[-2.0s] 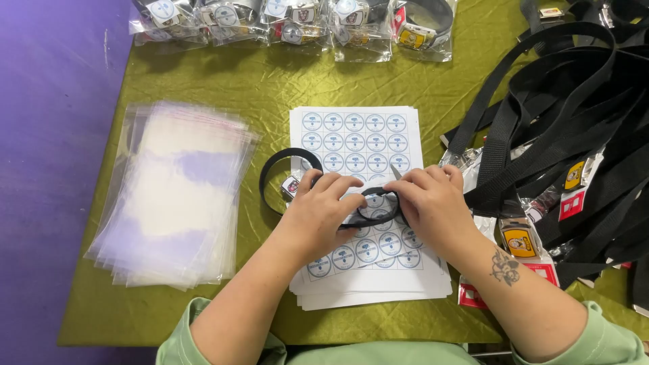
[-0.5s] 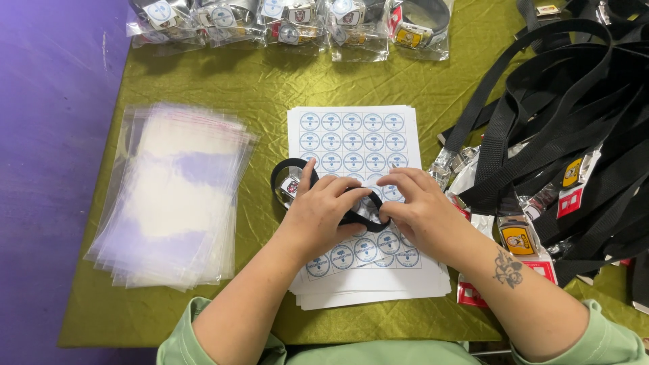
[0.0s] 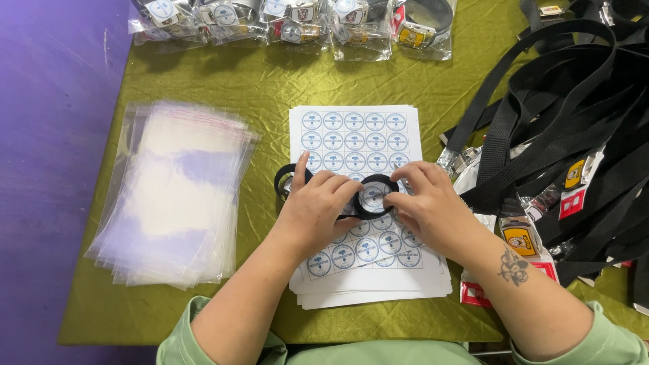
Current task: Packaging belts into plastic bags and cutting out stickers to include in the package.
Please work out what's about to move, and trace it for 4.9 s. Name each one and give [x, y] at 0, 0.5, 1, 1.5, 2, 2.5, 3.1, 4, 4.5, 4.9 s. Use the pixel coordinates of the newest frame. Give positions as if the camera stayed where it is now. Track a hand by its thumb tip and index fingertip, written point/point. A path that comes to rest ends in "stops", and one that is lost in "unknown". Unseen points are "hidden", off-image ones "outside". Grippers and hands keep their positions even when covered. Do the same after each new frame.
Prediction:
black belt with metal buckle: [363, 197] [364, 196] [366, 195] [367, 193] [368, 193] [375, 205] [369, 212] [357, 212] [349, 200] [350, 198]
left hand: [356, 220]/[358, 191] [364, 223]/[359, 207] [360, 223]/[357, 207] [358, 225]/[357, 203] [340, 204]/[355, 169] [308, 177]/[319, 182] [337, 174]/[329, 169] [339, 202]/[354, 177] [328, 196]/[337, 176] [333, 194]/[347, 175]
right hand: [401, 208]/[391, 204] [387, 218]/[377, 216] [389, 217]/[377, 213] [389, 214]/[379, 211] [387, 220]/[377, 213] [403, 219]/[394, 219] [390, 203]/[383, 185] [394, 192]/[390, 184] [394, 194]/[391, 181] [385, 228]/[363, 201]

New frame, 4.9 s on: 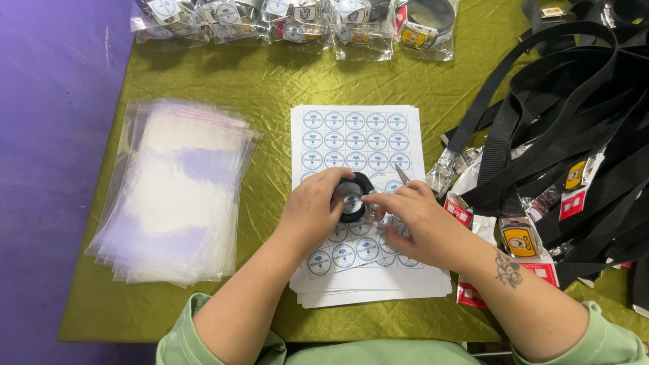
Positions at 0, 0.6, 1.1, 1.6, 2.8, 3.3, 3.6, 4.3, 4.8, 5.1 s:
black belt with metal buckle: [353, 198] [382, 186] [383, 182] [385, 182] [386, 179] [386, 181] [388, 178] [387, 178] [381, 182] [380, 182]
clear plastic bag: [189, 191] [189, 191] [189, 191] [189, 191] [185, 189] [185, 187] [194, 171] [318, 143] [317, 141] [314, 139]
left hand: [336, 193]/[350, 174] [367, 208]/[365, 185] [352, 197]/[357, 190] [249, 155]/[219, 130] [252, 158]/[245, 157] [245, 155]/[236, 151] [254, 144]/[253, 140] [345, 203]/[343, 186] [334, 181]/[333, 178] [336, 194]/[339, 180]
right hand: [387, 227]/[366, 200] [379, 217]/[387, 204] [386, 208]/[382, 196] [384, 211]/[382, 195] [387, 205]/[385, 193] [384, 210]/[383, 195] [390, 202]/[387, 192] [387, 211]/[385, 191] [382, 213]/[383, 200] [381, 213]/[383, 200]

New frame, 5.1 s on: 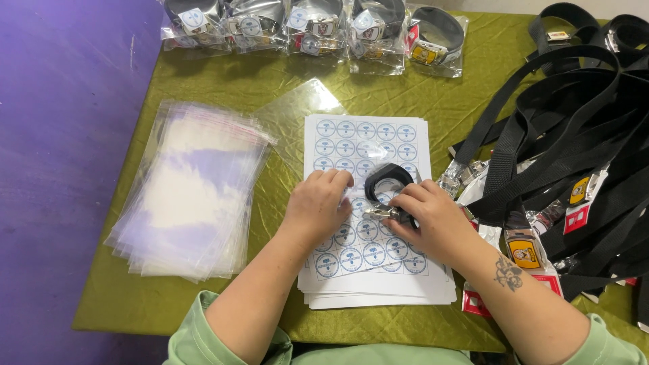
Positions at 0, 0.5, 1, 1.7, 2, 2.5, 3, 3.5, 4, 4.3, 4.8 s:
black belt with metal buckle: [387, 190] [387, 190] [387, 190] [379, 196] [376, 199] [373, 199] [377, 192] [386, 190] [380, 191] [395, 185] [398, 180]
clear plastic bag: [327, 145] [323, 141] [322, 141] [329, 142] [333, 144] [337, 142] [345, 144] [338, 144] [354, 146] [358, 145] [358, 140]
left hand: [345, 199]/[348, 186] [337, 175]/[344, 169] [321, 174]/[329, 169] [327, 176]/[329, 172] [325, 178]/[335, 171] [338, 184]/[355, 167] [348, 189]/[372, 155] [348, 188]/[368, 176] [336, 176]/[355, 160] [350, 187]/[373, 165] [371, 201]/[394, 179]
right hand: [388, 220]/[390, 207] [388, 221]/[389, 207] [387, 222]/[389, 207] [385, 226]/[385, 213] [385, 230]/[383, 214] [384, 227]/[381, 210] [387, 219]/[386, 204] [389, 215]/[391, 201] [388, 218]/[388, 205] [391, 207]/[396, 195] [397, 204]/[403, 191]

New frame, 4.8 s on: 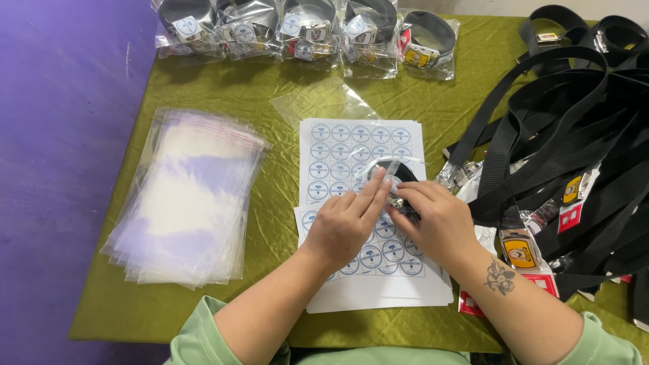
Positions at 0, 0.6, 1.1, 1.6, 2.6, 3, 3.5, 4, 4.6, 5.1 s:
black belt with metal buckle: [391, 182] [385, 177] [390, 174] [395, 168] [383, 185] [388, 189] [381, 179] [381, 182] [381, 183] [377, 187]
clear plastic bag: [350, 144] [352, 131] [359, 129] [372, 132] [359, 166] [367, 175] [363, 170] [368, 176] [372, 180] [387, 189]
left hand: [365, 204]/[388, 182] [368, 205]/[391, 178] [385, 223]/[408, 196] [402, 266]/[418, 249] [349, 188]/[360, 169] [368, 195]/[374, 179] [371, 198]/[367, 167] [370, 210]/[377, 177] [375, 217]/[377, 195] [400, 232]/[400, 199]
right hand: [392, 207]/[397, 194] [389, 206]/[385, 192] [395, 201]/[399, 190] [396, 200]/[400, 180] [384, 210]/[382, 196] [381, 218]/[380, 199] [388, 210]/[379, 195] [385, 217]/[378, 206] [381, 218]/[377, 203] [380, 219]/[386, 204]

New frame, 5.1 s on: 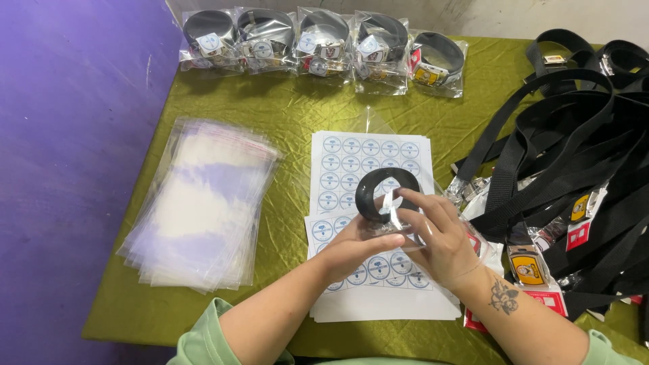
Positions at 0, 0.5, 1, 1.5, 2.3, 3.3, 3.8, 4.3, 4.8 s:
clear plastic bag: [398, 201] [400, 203] [411, 210] [411, 216] [410, 214] [409, 215] [417, 216] [419, 218] [412, 216]
left hand: [411, 243]/[409, 211] [375, 203]/[383, 178] [357, 195]/[389, 187] [343, 194]/[384, 182] [351, 194]/[385, 180] [352, 194]/[379, 176] [362, 200]/[378, 177] [366, 200]/[382, 178] [381, 212]/[377, 178]
right hand: [390, 230]/[396, 215] [393, 227]/[393, 207] [389, 230]/[396, 201] [389, 233]/[392, 208] [387, 232]/[393, 205] [389, 231]/[388, 205] [387, 234]/[390, 204] [390, 230]/[387, 213] [395, 226]/[389, 202]

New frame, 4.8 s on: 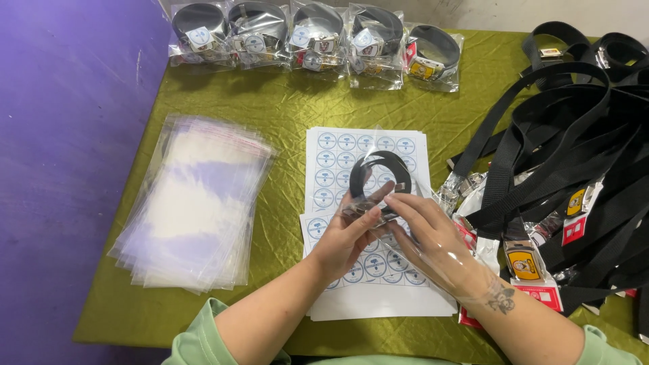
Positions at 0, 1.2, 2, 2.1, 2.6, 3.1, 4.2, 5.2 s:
black belt with metal buckle: [380, 184] [394, 186] [356, 165] [342, 158] [324, 150] [321, 160] [325, 141] [325, 141]
clear plastic bag: [410, 213] [419, 211] [386, 194] [373, 179] [365, 149] [378, 128] [370, 128] [370, 128]
cut sheet of round blue stickers: [369, 243] [369, 243] [369, 243] [369, 243] [369, 243] [369, 243] [371, 244] [358, 146]
left hand: [378, 209]/[374, 174] [389, 213]/[387, 183] [356, 190]/[352, 161] [344, 180]/[353, 162] [315, 168]/[329, 154] [287, 162]/[282, 145] [358, 248]/[349, 210] [333, 175]/[332, 165]
right hand: [392, 223]/[386, 199] [392, 223]/[392, 213] [407, 210]/[393, 198] [427, 210]/[403, 190] [451, 138]/[414, 139] [409, 70]/[384, 87] [428, 237]/[447, 235] [431, 239]/[431, 223]

